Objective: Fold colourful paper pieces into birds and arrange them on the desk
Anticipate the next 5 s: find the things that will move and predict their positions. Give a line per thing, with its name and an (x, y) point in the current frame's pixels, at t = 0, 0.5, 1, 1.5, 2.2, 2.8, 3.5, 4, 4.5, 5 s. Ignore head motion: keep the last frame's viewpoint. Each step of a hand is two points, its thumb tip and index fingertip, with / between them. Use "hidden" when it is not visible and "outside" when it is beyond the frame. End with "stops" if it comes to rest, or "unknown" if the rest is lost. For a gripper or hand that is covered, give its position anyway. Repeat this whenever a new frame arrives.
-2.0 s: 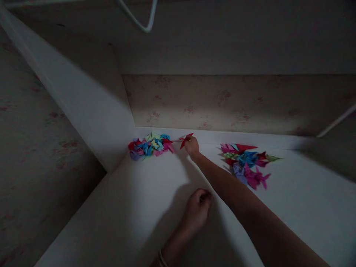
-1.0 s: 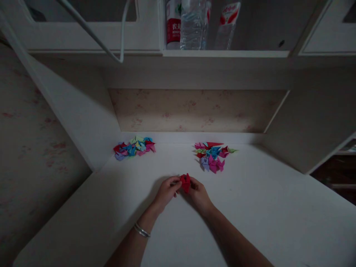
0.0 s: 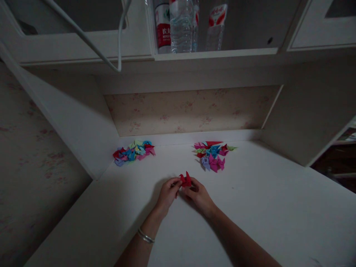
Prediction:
red paper crane: (186, 181) (185, 180) (185, 183) (185, 183) (185, 182) (189, 173) (209, 175) stops
left hand: (182, 181)/(183, 181) (182, 181)/(183, 180) (182, 181)/(183, 181) (182, 181)/(183, 181) (180, 180)/(181, 180) (186, 171)/(186, 172) (206, 172)/(207, 176) (206, 170)/(208, 172) stops
right hand: (183, 189)/(182, 180) (188, 181)/(183, 182) (185, 185)/(182, 180) (184, 185)/(182, 181) (184, 185)/(183, 179) (180, 201)/(177, 203) (181, 204)/(179, 207) stops

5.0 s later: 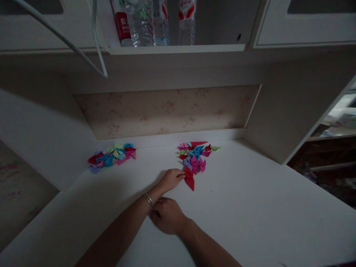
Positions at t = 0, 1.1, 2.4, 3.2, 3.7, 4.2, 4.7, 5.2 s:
light turquoise paper crane: (119, 154) (119, 154) (119, 154) (119, 154) (119, 154) (121, 154) (152, 175) (155, 180)
left hand: (184, 176)/(188, 176) (158, 189)/(161, 187) (157, 190)/(160, 188) (155, 190)/(159, 190) unknown
right hand: (153, 213)/(152, 216) (152, 211)/(148, 217) (152, 212)/(147, 218) (135, 169)/(135, 169) (123, 167)/(121, 161) (123, 163)/(122, 160) (156, 179)/(149, 181) (161, 181)/(160, 182)

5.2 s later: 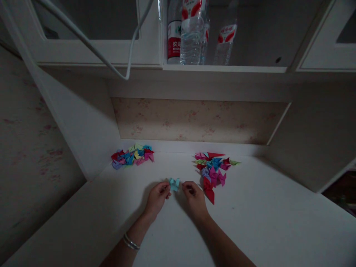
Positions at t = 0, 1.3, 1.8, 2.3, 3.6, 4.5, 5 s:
light turquoise paper crane: (175, 185) (175, 189) (175, 189) (175, 189) (175, 189) (178, 187) (239, 177)
left hand: (171, 186)/(171, 185) (174, 194)/(172, 182) (172, 194)/(173, 184) (172, 195)/(173, 185) (171, 199)/(174, 187) (175, 191)/(173, 185) (172, 189)/(172, 185)
right hand: (183, 187)/(181, 188) (176, 192)/(175, 190) (176, 192)/(176, 193) (177, 191)/(176, 194) (178, 191)/(177, 193) (183, 187)/(182, 190) (244, 180)/(240, 182)

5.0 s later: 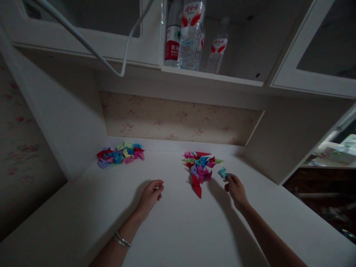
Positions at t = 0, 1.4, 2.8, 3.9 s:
light turquoise paper crane: (223, 174) (215, 176) stops
right hand: (227, 176)/(224, 178) (225, 178)/(222, 173) (164, 189)/(161, 189) (163, 189)/(161, 190)

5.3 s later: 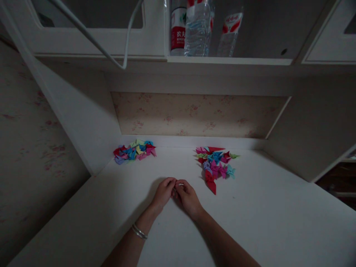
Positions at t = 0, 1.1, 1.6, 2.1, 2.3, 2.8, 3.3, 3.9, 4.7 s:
light pink paper crane: (142, 156) (145, 155) (153, 160) (181, 181) (180, 183) (179, 186) (180, 184) (179, 185) (182, 186)
left hand: (177, 181)/(178, 184) (147, 161)/(147, 158) (149, 160)/(151, 158) (173, 179)/(175, 175) (173, 182)/(174, 178) (173, 180)/(171, 176) (173, 181)/(174, 179) stops
right hand: (176, 184)/(174, 185) (174, 187)/(172, 190) (175, 186)/(172, 188) (186, 179)/(180, 181) (186, 179)/(178, 183) (181, 186)/(179, 180) (183, 185)/(181, 179) (181, 188)/(180, 179) (181, 189)/(180, 180)

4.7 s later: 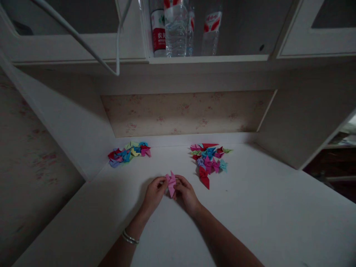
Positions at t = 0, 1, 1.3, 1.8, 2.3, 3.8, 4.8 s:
light pink paper crane: (171, 183) (215, 173) (218, 174) (215, 178) (215, 179) (215, 179) (210, 178)
left hand: (168, 180)/(169, 180) (211, 170)/(210, 173) (216, 171)/(213, 171) (213, 173)/(211, 174) (212, 173)/(211, 170) (214, 173)/(213, 171) (170, 181)/(173, 185)

